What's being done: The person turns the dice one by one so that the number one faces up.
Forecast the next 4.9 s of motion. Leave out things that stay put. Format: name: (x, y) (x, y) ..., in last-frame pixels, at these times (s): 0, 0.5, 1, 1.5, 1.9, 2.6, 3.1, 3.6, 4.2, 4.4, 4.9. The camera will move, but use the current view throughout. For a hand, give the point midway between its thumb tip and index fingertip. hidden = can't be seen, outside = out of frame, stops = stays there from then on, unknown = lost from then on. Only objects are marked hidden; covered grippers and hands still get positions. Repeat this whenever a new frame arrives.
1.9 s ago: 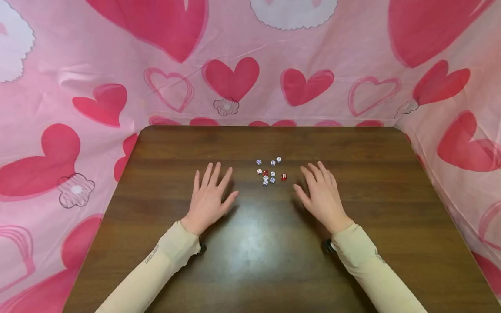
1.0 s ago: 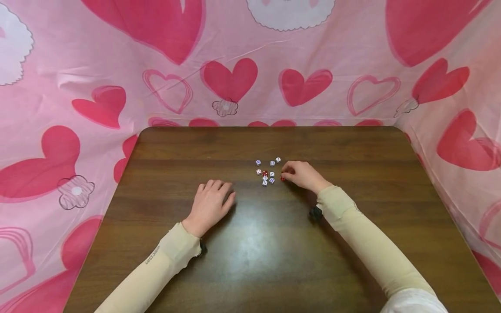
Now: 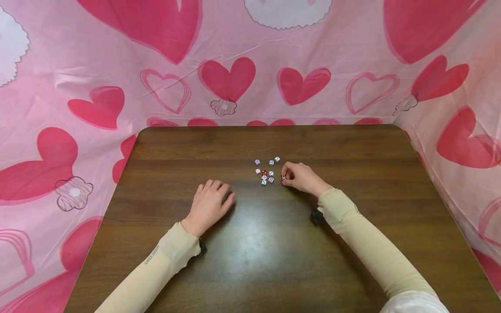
red die: (283, 178) (283, 178) (284, 178) (282, 190) (281, 200) stops
right hand: (284, 181) (282, 180) (283, 182) (282, 194) (281, 203) stops

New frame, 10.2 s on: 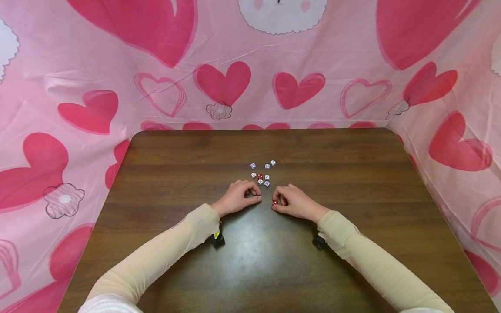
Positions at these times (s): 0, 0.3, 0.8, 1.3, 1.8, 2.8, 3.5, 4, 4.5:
right hand: (274, 207) (273, 206) (273, 205) (267, 205) (264, 203) (274, 159) (274, 166) stops

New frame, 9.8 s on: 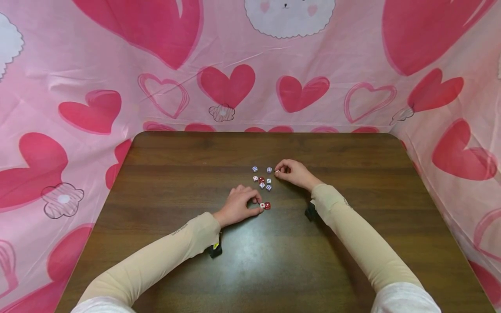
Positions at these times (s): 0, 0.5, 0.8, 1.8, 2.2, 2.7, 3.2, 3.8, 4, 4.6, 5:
white die: (278, 171) (276, 172) (277, 172) (277, 173) (277, 172) (277, 173) (277, 174) (278, 184) (279, 193) (274, 205) (273, 205)
right hand: (276, 174) (276, 174) (276, 174) (276, 174) (276, 174) (276, 175) (277, 175) (279, 188) (280, 196) (275, 208) (274, 208)

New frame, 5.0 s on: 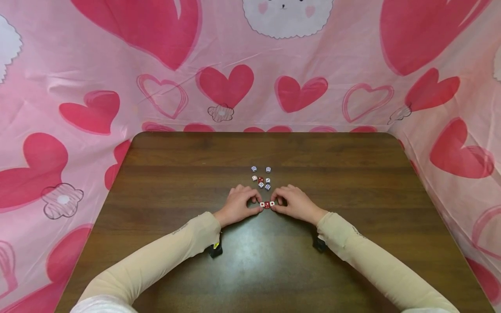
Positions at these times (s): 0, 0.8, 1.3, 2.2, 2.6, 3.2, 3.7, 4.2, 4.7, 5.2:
left hand: (261, 208) (261, 208) (261, 208) (253, 189) (251, 178) (254, 178) (254, 181) (252, 185) stops

